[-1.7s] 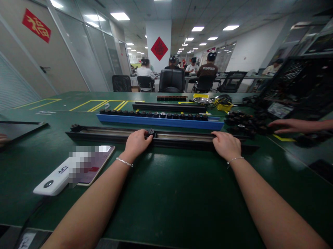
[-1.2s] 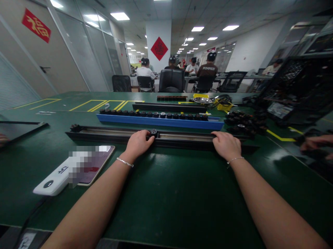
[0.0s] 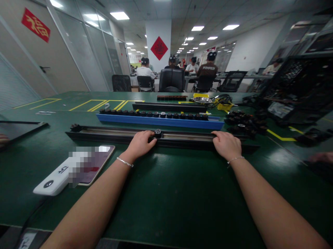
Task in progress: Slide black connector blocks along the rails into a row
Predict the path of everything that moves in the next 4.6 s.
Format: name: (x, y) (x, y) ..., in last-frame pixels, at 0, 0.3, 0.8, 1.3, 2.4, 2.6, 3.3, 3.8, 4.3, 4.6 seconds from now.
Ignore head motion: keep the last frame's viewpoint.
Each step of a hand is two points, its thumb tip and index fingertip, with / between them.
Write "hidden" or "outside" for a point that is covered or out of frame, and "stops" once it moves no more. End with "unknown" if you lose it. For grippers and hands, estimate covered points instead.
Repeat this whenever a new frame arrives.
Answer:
black connector block: (158, 133) (159, 133) (161, 133) (163, 133) (165, 134) (166, 134) (168, 134) (171, 134) stops
left hand: (156, 139)/(155, 135) (156, 140)/(156, 136) (157, 142)/(157, 137) (159, 144)/(159, 137) (161, 147)/(162, 138) (162, 147)/(163, 138) (164, 149)/(165, 138) (164, 150)/(166, 137) stops
right hand: (217, 137)/(211, 133) (217, 137)/(211, 133) (217, 137)/(211, 133) (217, 137)/(211, 133) (217, 137)/(211, 133) (217, 137)/(211, 134) (217, 137)/(211, 133) (216, 137)/(211, 133) (190, 136)/(188, 130) (175, 136)/(177, 130)

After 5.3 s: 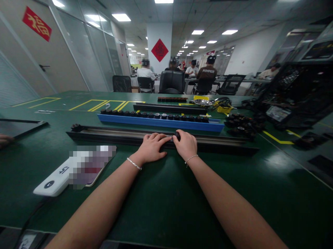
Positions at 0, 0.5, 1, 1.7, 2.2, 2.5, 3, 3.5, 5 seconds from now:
black connector block: (177, 136) (180, 135) (182, 136) (185, 136) (187, 136) (191, 136) (193, 136) (195, 136) (198, 136)
right hand: (175, 136)/(175, 133) (178, 136)/(179, 133) (180, 136)/(180, 133) (184, 136)/(184, 133) (185, 137)/(185, 134) (189, 137)/(190, 133) (190, 137)/(192, 133) (192, 138)/(193, 133) (196, 138)/(197, 134)

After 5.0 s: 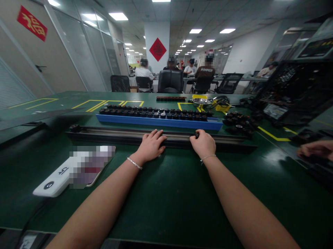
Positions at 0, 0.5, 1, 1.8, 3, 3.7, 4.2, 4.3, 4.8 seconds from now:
black connector block: (197, 134) (199, 134) (200, 134) (203, 134) (209, 134) (213, 133) (215, 133) stops
right hand: (195, 136)/(196, 133) (196, 137)/(197, 132) (198, 137)/(199, 132) (200, 136)/(202, 132) (207, 136)/(207, 132) (210, 137)/(211, 132) (213, 136)/(214, 132) stops

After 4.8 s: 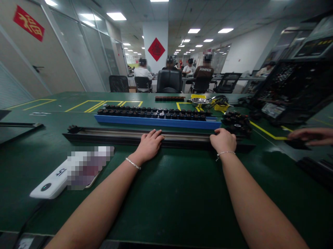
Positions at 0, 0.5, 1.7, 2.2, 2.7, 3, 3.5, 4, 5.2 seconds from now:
black connector block: (216, 133) (219, 133) (228, 133) (231, 133) (235, 134) (238, 133) (241, 134) (244, 135) hidden
right hand: (213, 136)/(214, 132) (216, 137)/(217, 132) (223, 138)/(225, 133) (226, 138)/(228, 133) (232, 137)/(233, 133) (234, 137)/(235, 134) (237, 137)/(238, 134) (239, 138)/(242, 134) unknown

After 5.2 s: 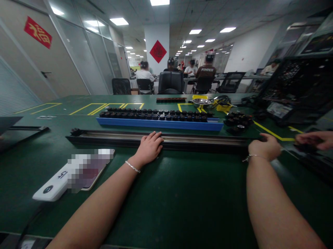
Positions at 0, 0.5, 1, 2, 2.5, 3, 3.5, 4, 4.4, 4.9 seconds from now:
black connector block: (75, 132) (75, 132) (75, 132) (73, 131) (75, 131) (80, 131) (83, 131) (87, 131) (92, 131) (96, 132)
left hand: (161, 146)/(163, 142) (161, 146)/(163, 142) (161, 147)/(164, 140) (82, 126)/(59, 123) (83, 133)/(74, 135) (86, 132)/(78, 135) (89, 132)/(82, 136) (93, 133)/(85, 136) (97, 133)/(90, 136) (101, 133)/(93, 135)

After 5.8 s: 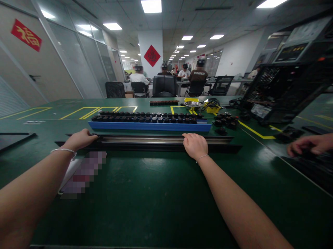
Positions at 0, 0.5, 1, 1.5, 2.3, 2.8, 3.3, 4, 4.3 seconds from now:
black connector block: (94, 135) (97, 135) (99, 134) (101, 134) (105, 134) (108, 134) (110, 134) (112, 135) (113, 136)
left hand: (98, 135)/(90, 138) (101, 135)/(94, 137) (105, 136)/(101, 134) (105, 136)/(97, 137) (109, 136)/(102, 137) (112, 136)/(104, 136) (115, 136)/(107, 136) (117, 136)/(108, 136) (117, 137)/(110, 137)

